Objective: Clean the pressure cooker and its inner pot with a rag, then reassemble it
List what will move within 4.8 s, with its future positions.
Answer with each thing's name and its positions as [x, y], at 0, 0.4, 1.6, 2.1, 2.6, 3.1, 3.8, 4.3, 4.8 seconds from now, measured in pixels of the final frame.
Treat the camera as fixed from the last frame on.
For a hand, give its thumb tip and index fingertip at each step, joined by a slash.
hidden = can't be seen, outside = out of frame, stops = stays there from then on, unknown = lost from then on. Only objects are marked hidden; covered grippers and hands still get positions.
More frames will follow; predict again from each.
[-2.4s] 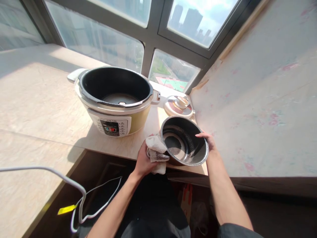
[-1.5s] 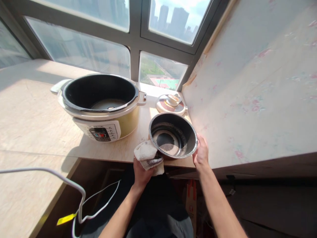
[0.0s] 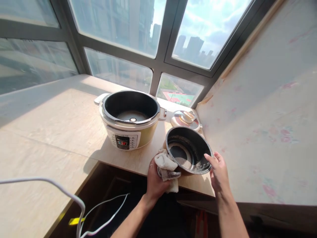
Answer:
metal inner pot with black lining: [189, 151] hidden hidden [192, 156] [195, 160] [195, 160] [193, 157] [193, 156] [192, 149]
off-white rag: [167, 170] [167, 172] [166, 169] [165, 161] [164, 158] [164, 160] [165, 160] [165, 158] [170, 160]
left hand: [175, 173]/[164, 154] [173, 175]/[161, 155] [171, 171]/[161, 157] [168, 161]/[166, 148] [165, 156]/[166, 149] [167, 161]/[164, 149] [168, 161]/[166, 148] [168, 159]/[168, 147] [173, 164]/[169, 148]

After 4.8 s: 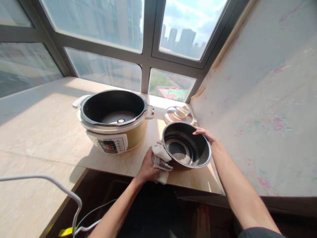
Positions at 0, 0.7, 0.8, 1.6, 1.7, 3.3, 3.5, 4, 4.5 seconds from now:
metal inner pot with black lining: [186, 146] [184, 145] [183, 144] [198, 144] [198, 144] [201, 147] stops
off-white rag: [161, 161] [157, 160] [159, 160] [180, 163] [180, 164] [76, 164] [69, 145] [121, 135] [127, 130]
left hand: [165, 164]/[160, 148] [163, 163]/[157, 148] [164, 164]/[159, 149] [183, 166]/[178, 148] [184, 167]/[178, 149] [86, 161]/[73, 158] [82, 140]/[61, 138] [127, 143]/[115, 126] [127, 135]/[128, 121]
right hand: [194, 135]/[189, 129] [196, 154]/[199, 147] [195, 156]/[198, 148] [216, 158]/[212, 156] [217, 159]/[211, 156] [157, 164]/[157, 164] stops

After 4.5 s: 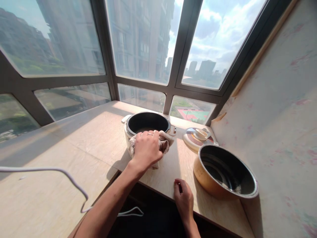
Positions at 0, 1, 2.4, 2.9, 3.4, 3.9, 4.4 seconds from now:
off-white rag: [156, 142] [151, 135] hidden [153, 132] [150, 132] [153, 132] [157, 136]
left hand: [156, 146]/[157, 135] [159, 129]/[156, 132] unknown
right hand: [177, 182]/[174, 182] [177, 182]/[174, 182] [163, 120]/[165, 119] [158, 122]/[162, 121] [160, 119]/[162, 121] [160, 114]/[160, 121] [160, 113]/[163, 123]

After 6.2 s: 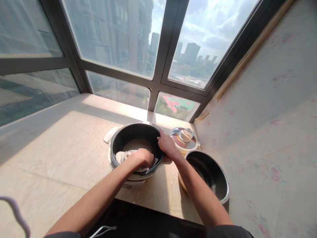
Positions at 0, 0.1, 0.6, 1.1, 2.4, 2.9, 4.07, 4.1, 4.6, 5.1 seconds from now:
off-white rag: [128, 159] [129, 157] [131, 157] [129, 156] [134, 141] [145, 139] [150, 161] [150, 161] [150, 143] [136, 138]
left hand: [150, 169]/[151, 166] [149, 169]/[150, 166] [148, 168]/[150, 166] [147, 166]/[150, 165] [141, 140]/[142, 144] [153, 137]/[161, 132] [159, 149]/[158, 146] [159, 148]/[159, 144] [158, 132]/[161, 124] [137, 129]/[144, 129]
right hand: [159, 138]/[159, 131] [161, 138]/[161, 131] [162, 138]/[162, 134] [162, 138]/[162, 133] [158, 141]/[162, 132] [160, 138]/[161, 132] [158, 131]/[158, 132] [158, 130]/[158, 132] [160, 129]/[158, 133] [156, 132]/[160, 131]

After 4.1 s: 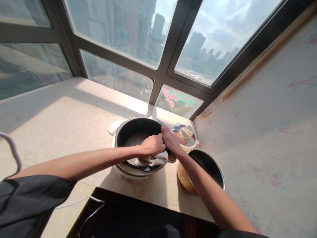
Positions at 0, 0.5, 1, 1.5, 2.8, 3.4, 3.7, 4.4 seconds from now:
off-white rag: [153, 159] [153, 139] [139, 134] [145, 155] [148, 157] [132, 152] [132, 153] [136, 153]
left hand: [163, 145]/[162, 141] [162, 129]/[165, 121] [140, 125]/[147, 124] [144, 153]/[153, 150] [158, 153]/[158, 151] [138, 146]/[139, 145] [138, 148]/[141, 147] [142, 149]/[141, 149]
right hand: [163, 127]/[161, 129] [164, 126]/[160, 129] [160, 129]/[162, 127] [159, 131]/[164, 128] [159, 134]/[163, 126] [159, 137]/[164, 126] stops

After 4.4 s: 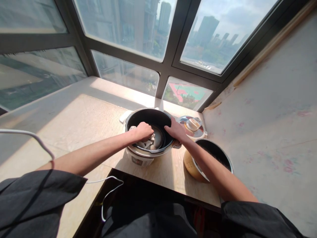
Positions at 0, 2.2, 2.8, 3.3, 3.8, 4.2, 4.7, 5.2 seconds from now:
off-white rag: [144, 140] [120, 127] [113, 151] [145, 151] [181, 155] [185, 179] [177, 179] [174, 175]
left hand: [149, 137]/[148, 137] [121, 121]/[119, 121] [123, 152]/[107, 150] [151, 160]/[141, 152] [184, 166]/[185, 151] [191, 187]/[184, 163] [164, 177]/[156, 161] [144, 150]/[117, 142]
right hand: [166, 126]/[169, 119] [169, 128]/[170, 120] [167, 128]/[169, 120] [174, 119]/[175, 115] [194, 178]/[187, 157] [197, 192]/[183, 162] [178, 175]/[178, 167] [177, 175]/[179, 168]

